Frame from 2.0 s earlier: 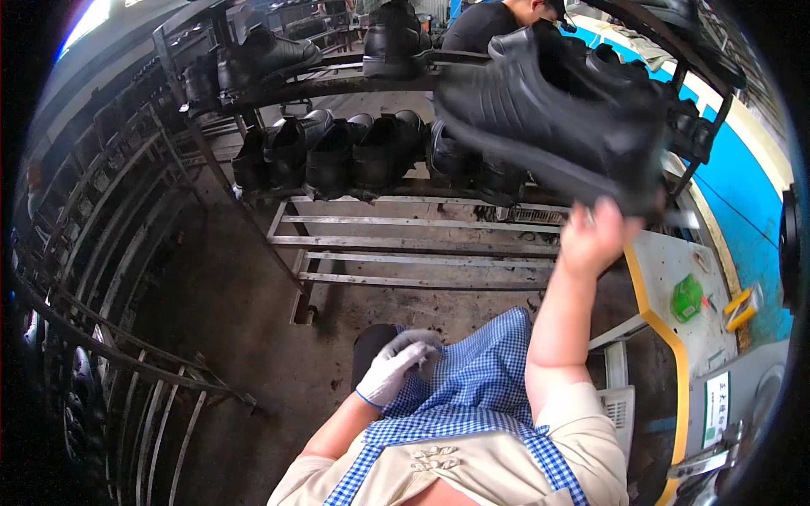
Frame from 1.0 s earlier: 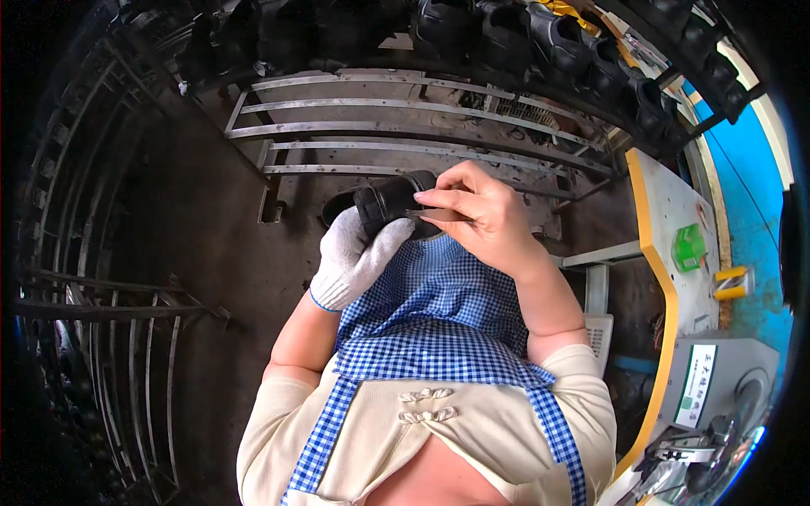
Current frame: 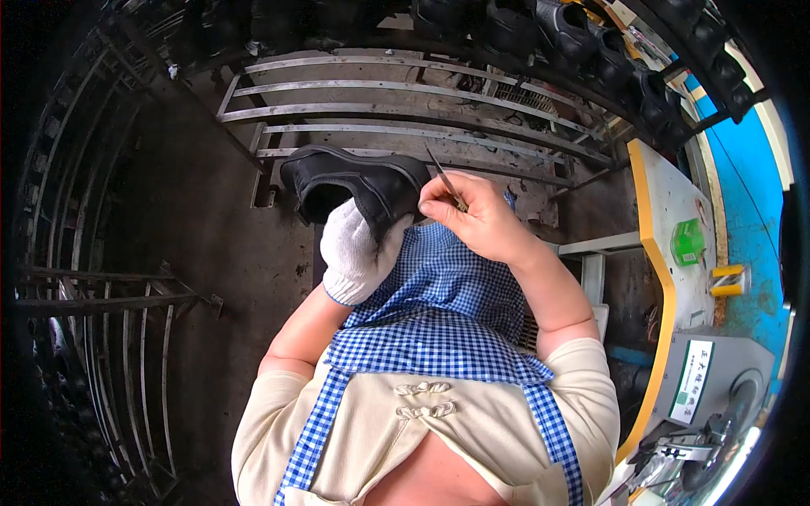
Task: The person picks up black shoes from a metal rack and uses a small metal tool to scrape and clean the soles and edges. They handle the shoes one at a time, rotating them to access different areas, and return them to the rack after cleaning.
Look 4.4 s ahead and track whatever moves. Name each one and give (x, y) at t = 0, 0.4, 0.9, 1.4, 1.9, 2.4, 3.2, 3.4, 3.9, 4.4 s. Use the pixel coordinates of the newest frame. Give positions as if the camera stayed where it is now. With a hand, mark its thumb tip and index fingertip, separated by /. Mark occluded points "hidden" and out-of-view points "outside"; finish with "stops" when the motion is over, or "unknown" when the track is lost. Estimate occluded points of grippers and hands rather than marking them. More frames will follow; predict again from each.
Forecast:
black leather shoe: (358, 185) (375, 201) (369, 176) (337, 173) (340, 177) (336, 184) (366, 173) (384, 178) (371, 178) (382, 198)
small metal scraping tool: (447, 181) (444, 201) (419, 187) (387, 170) (384, 168) (408, 184) (448, 211) (480, 158) (424, 165) hidden
left hand: (402, 219)/(407, 201) (406, 223)/(410, 210) (340, 168)/(369, 154) (362, 179)/(363, 164) (371, 184)/(373, 167) (381, 190)/(377, 169) (368, 185)/(373, 172) (382, 187)/(391, 174) (433, 306)/(435, 269) (340, 187)/(306, 144)
right hand: (423, 207)/(426, 203) (429, 226)/(433, 221) (426, 205)/(422, 169) (406, 214)/(395, 181) (397, 210)/(391, 178) (398, 183)/(393, 148) (426, 221)/(433, 215) (456, 189)/(456, 178) (462, 209)/(426, 193) (452, 218)/(420, 212)

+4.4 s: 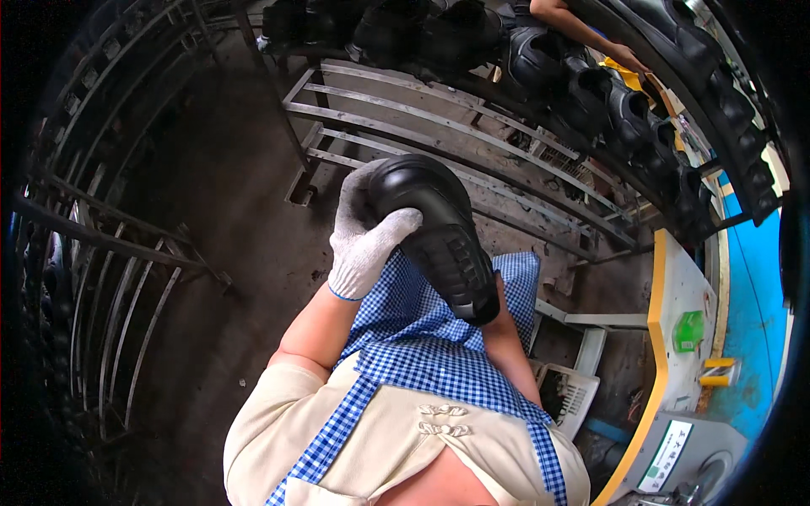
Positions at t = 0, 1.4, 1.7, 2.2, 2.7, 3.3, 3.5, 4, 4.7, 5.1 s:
black leather shoe: (434, 234) outside outside stops
black leather shoe: hidden outside outside outside (417, 206) (437, 264) (417, 249) (404, 230) (532, 153) outside
small metal scraping tool: hidden (609, 47) (599, 42) hidden hidden (510, 233) (514, 248) hidden hidden hidden
left hand: (418, 217)/(391, 166) (432, 256)/(434, 228) (433, 259)/(438, 238) (428, 258)/(435, 238) (379, 157)/(402, 152) (437, 248)/(436, 198) (395, 215)/(400, 174) (327, 163)/(370, 153) (342, 188)/(369, 164) (375, 224)/(394, 208)
right hand: (488, 268)/(461, 255) (658, 47)/(601, 10) (586, 44)/(565, 67) outside (439, 316)/(447, 302) (482, 246)/(489, 243) (483, 251)/(493, 258) (436, 323)/(470, 261) (576, 277)/(593, 218) outside

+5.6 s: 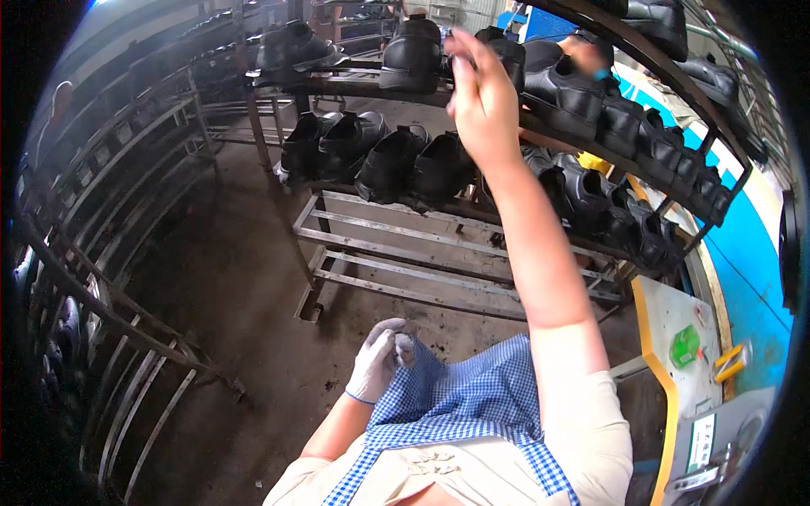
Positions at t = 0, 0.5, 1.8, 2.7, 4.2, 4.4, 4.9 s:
black leather shoe: (413, 56) (408, 127) (394, 323) (460, 337) (437, 311) (430, 311) (423, 313)
small metal scraping tool: hidden hidden (489, 344) hidden (465, 316) (462, 316) (456, 313)
left hand: (388, 334)/(399, 322) (379, 329)/(393, 317) (334, 284)/(363, 274) (448, 324)/(461, 319) (444, 320)/(446, 311) (443, 325)/(445, 312) (441, 327)/(440, 315)
right hand: (455, 62)/(457, 37) (413, 235)/(436, 213) (472, 369)/(479, 323) (468, 367)/(482, 308) (480, 350)/(476, 325) (478, 351)/(471, 327) (463, 349)/(463, 320)

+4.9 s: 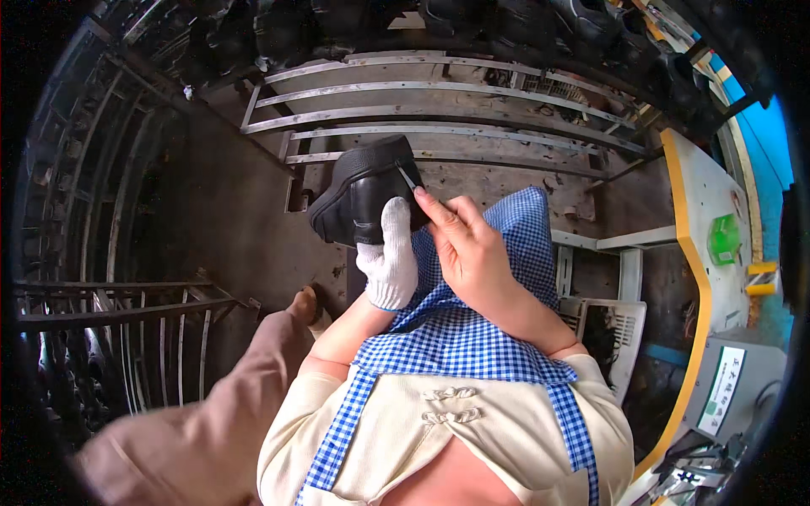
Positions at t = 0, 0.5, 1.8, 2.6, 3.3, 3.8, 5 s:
black leather shoe: (367, 190) (410, 200) outside outside stops
black leather shoe: hidden hidden hidden hidden (350, 226) (359, 210) (339, 196)
small metal scraping tool: (409, 181) hidden outside (406, 137) (387, 171) (389, 250) (380, 185)
left hand: (394, 204)/(394, 185) (412, 215)/(416, 192) (298, 215)/(285, 193) unknown
right hand: (430, 229)/(416, 191) (453, 194)/(452, 162) outside (398, 155)/(389, 175) (361, 210)/(361, 164) (428, 215)/(398, 201) (416, 222)/(394, 191)

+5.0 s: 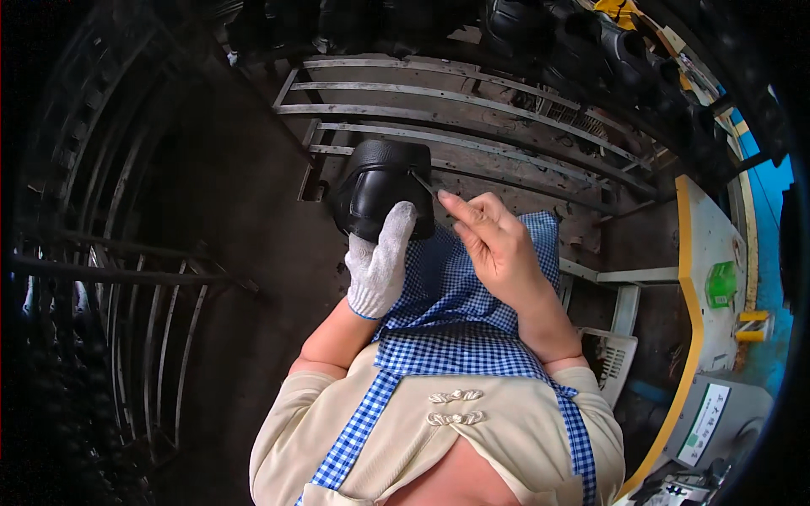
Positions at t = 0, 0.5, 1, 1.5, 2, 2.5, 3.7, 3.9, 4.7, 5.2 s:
black leather shoe: (383, 190) (372, 190) (367, 190) (366, 191) (414, 202) (398, 198) (412, 239) (392, 214) (377, 97) outside
small metal scraping tool: (427, 186) (420, 187) (416, 187) (415, 185) (486, 178) (463, 186) (505, 214) (501, 215) (484, 215) (473, 215)
left hand: (411, 217)/(403, 189) (408, 208)/(403, 182) (409, 206)/(404, 185) (410, 204)/(407, 183) (428, 225)/(427, 195) (448, 272)/(462, 246) (418, 206)/(391, 144) (342, 165)/(328, 124) (411, 253)/(363, 239) (225, 17)/(182, 12)
right hand: (453, 227)/(441, 194) (442, 234)/(432, 195) (438, 235)/(428, 195) (438, 233)/(427, 194) (462, 201)/(468, 165) (473, 235)/(448, 212) (470, 230)/(466, 209) (445, 268)/(437, 245) (418, 230)/(416, 169) (442, 244)/(450, 201)

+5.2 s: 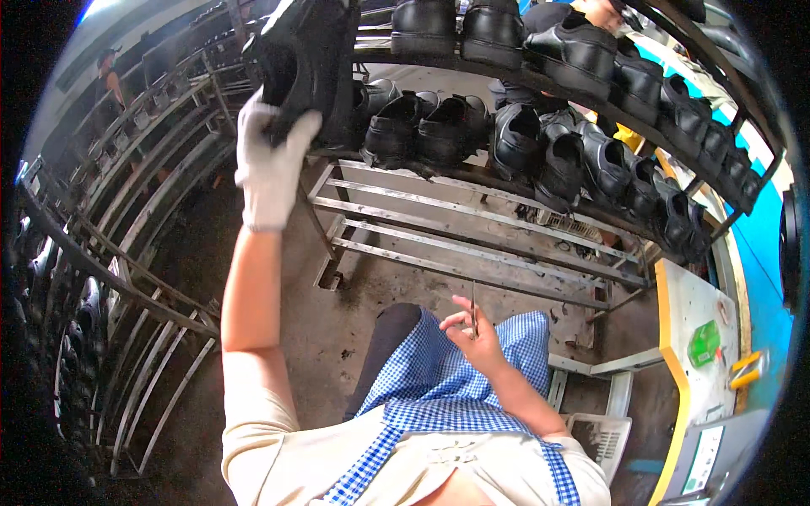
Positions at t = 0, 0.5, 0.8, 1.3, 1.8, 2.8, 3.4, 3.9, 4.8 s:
black leather shoe: (306, 66) (350, 17) (353, 19) (353, 19) (353, 19) hidden hidden hidden hidden
black leather shoe: hidden hidden hidden (283, 23) (289, 16) (414, 296) (411, 295) (394, 282) (377, 282)
small metal scraping tool: (473, 310) (475, 327) (482, 327) (483, 334) (471, 341) (467, 283) (485, 276) (426, 280) (414, 271)
left hand: (309, 119)/(274, 98) (338, 9)/outside (370, 45)/(311, 17) (284, 62)/(262, 47) (285, 32)/(266, 23) (390, 292)/(411, 282) (403, 299)/(412, 282) (403, 294)/(405, 283) (404, 289)/(401, 276)
right hand: (446, 332)/(455, 298) (455, 340)/(456, 321) (465, 339)/(463, 325) (469, 342)/(465, 337) (456, 344)/(451, 341) (439, 304)/(444, 278) (458, 294)/(459, 274) (441, 318)/(433, 286) (424, 308)/(418, 273)

